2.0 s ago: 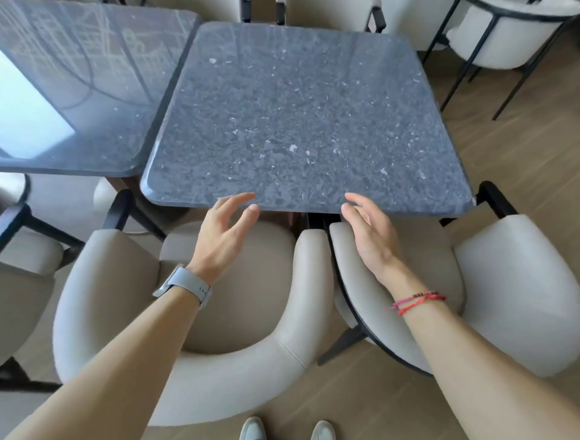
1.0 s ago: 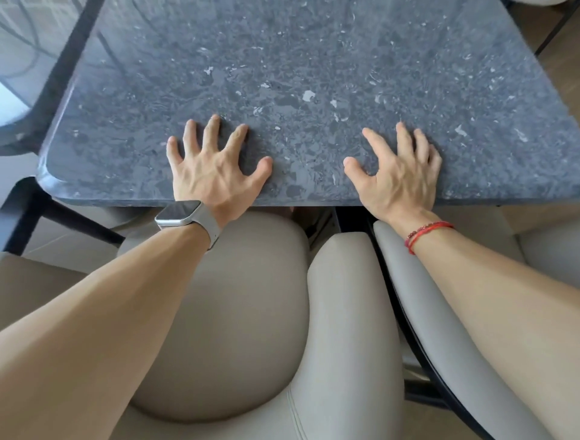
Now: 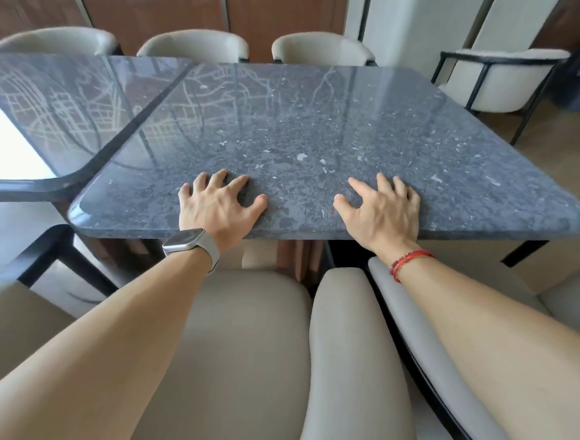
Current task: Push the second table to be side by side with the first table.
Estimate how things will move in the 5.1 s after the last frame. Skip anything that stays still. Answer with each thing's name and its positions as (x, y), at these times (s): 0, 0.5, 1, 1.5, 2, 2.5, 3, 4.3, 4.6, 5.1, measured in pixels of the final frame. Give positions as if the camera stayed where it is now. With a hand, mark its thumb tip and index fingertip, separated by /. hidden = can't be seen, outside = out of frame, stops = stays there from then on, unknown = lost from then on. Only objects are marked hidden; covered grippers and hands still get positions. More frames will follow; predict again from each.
speckled gray square table: (308, 127) (309, 127) (308, 127) (312, 127) (311, 125) (308, 121) (308, 119) (306, 115) (304, 114) (299, 105)
left hand: (262, 194)/(248, 183) (262, 193)/(248, 180) (262, 192)/(248, 181) (263, 191)/(249, 178) (262, 186)/(247, 173) (263, 179)/(249, 167) (264, 173)/(250, 161) (264, 163)/(252, 152) stops
right hand: (340, 198)/(352, 182) (339, 196)/(350, 181) (341, 195)/(350, 182) (342, 194)/(351, 182) (340, 190)/(349, 179) (339, 182)/(347, 173) (337, 177)/(345, 169) (334, 167)/(342, 160) stops

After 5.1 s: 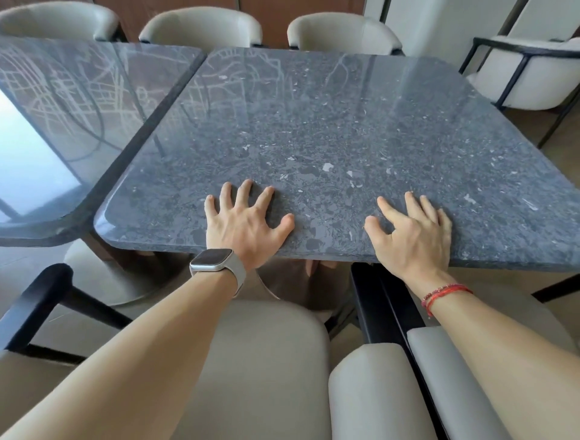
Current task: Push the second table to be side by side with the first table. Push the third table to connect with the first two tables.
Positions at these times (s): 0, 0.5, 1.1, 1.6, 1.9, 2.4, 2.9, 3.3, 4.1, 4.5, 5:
speckled gray square table: (331, 132) (331, 128) (381, 88) (381, 88) (381, 88) (381, 88) (381, 88) (381, 88) hidden hidden hidden
left hand: (290, 212)/(271, 190) (289, 212)/(269, 189) (297, 201)/(289, 180) unknown
right hand: (373, 218)/(381, 202) (372, 218)/(379, 203) (376, 204)/(379, 178) unknown

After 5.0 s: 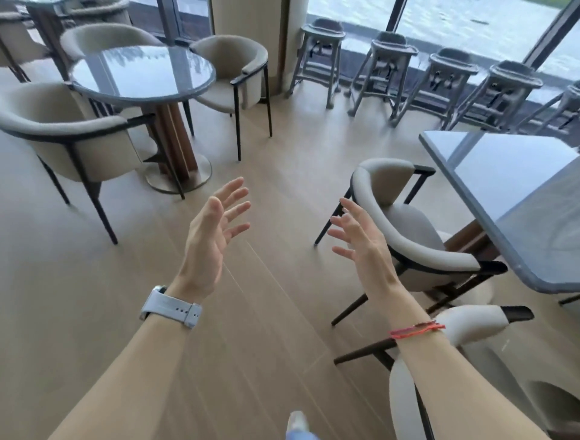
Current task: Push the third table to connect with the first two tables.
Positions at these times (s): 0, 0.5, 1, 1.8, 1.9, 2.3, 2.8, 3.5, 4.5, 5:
left hand: (222, 197)/(244, 181) (277, 56)/(281, 65) (282, 25)/(287, 37) (351, 9)/(356, 22) (361, 3)/(365, 18) (386, 10)/(391, 22) (423, 10)/(429, 26) (496, 32)/(499, 51) (494, 44)/(490, 57) (487, 87)/(486, 93)
right hand: (343, 216)/(338, 197) (342, 95)/(340, 88) (326, 56)/(327, 53) (376, 33)/(378, 37) (384, 30)/(385, 34) (405, 30)/(408, 35) (435, 32)/(441, 41) (492, 58)/(496, 69) (461, 49)/(461, 59) (472, 82)/(472, 89)

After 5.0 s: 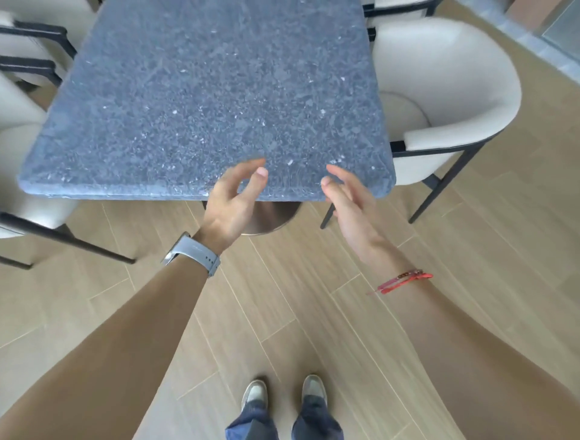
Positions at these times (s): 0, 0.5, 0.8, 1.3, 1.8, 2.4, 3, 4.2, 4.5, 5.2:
speckled gray square table: (222, 82) (231, 108) (234, 111) (234, 118) (237, 115) (235, 103) (241, 93) (238, 91) (237, 91) (232, 78)
left hand: (263, 166)/(269, 159) (273, 169)/(262, 155) (275, 171)/(262, 150) (275, 171)/(261, 149) (275, 170)/(262, 152) (277, 168)/(264, 147) (287, 159)/(272, 140) (290, 156)/(273, 135) (291, 156)/(274, 135) (280, 153)/(272, 138)
right hand: (319, 177)/(319, 163) (291, 168)/(300, 151) (289, 170)/(301, 151) (288, 170)/(304, 150) (291, 168)/(303, 151) (292, 167)/(304, 149) (301, 156)/(311, 139) (305, 154)/(316, 138) (306, 153)/(317, 137) (299, 151)/(311, 136)

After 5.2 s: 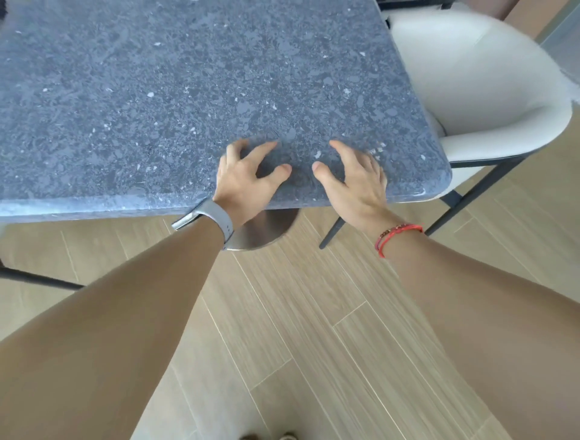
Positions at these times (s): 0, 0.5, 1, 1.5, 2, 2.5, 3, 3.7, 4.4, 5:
speckled gray square table: (217, 77) (217, 77) (217, 77) (217, 77) (204, 77) (203, 72) (206, 68) (205, 68) (207, 68) (201, 64)
left hand: (288, 163)/(275, 142) (50, 185)/(83, 155) outside outside (23, 168)/(9, 143) (19, 168)/(10, 143) (21, 168)/(15, 146) (20, 168)/(13, 143) (18, 161)/(11, 137) (6, 142)/(2, 120)
right hand: (317, 161)/(331, 139) (197, 160)/(214, 126) outside/(49, 157) (51, 186)/(94, 148) (78, 173)/(118, 140) (87, 171)/(119, 142) (89, 171)/(118, 142) (86, 170)/(118, 142) (82, 166)/(113, 140) (67, 153)/(101, 129)

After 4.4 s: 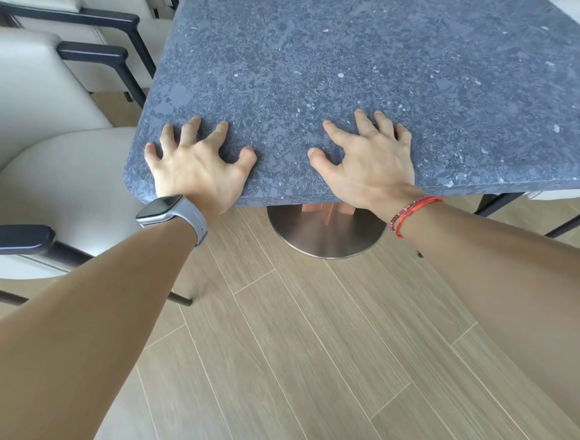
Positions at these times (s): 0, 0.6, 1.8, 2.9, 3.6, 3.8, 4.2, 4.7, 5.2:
speckled gray square table: (358, 59) (349, 56) (348, 43) (349, 44) (355, 44) (356, 42) (351, 40) (358, 30) (358, 30)
left hand: (248, 146)/(224, 124) (229, 128)/(211, 109) (218, 119)/(202, 100) (217, 117)/(200, 98) (217, 118)/(200, 103) (217, 119)/(200, 103) (219, 120)/(201, 103) (307, 121)/(285, 104) (514, 135)/(458, 113)
right hand: (314, 149)/(327, 123) (292, 136)/(309, 113) (280, 129)/(298, 107) (277, 127)/(297, 105) (278, 128)/(302, 109) (279, 128)/(302, 109) (280, 125)/(300, 107) (333, 115)/(348, 82) (547, 123)/(551, 96)

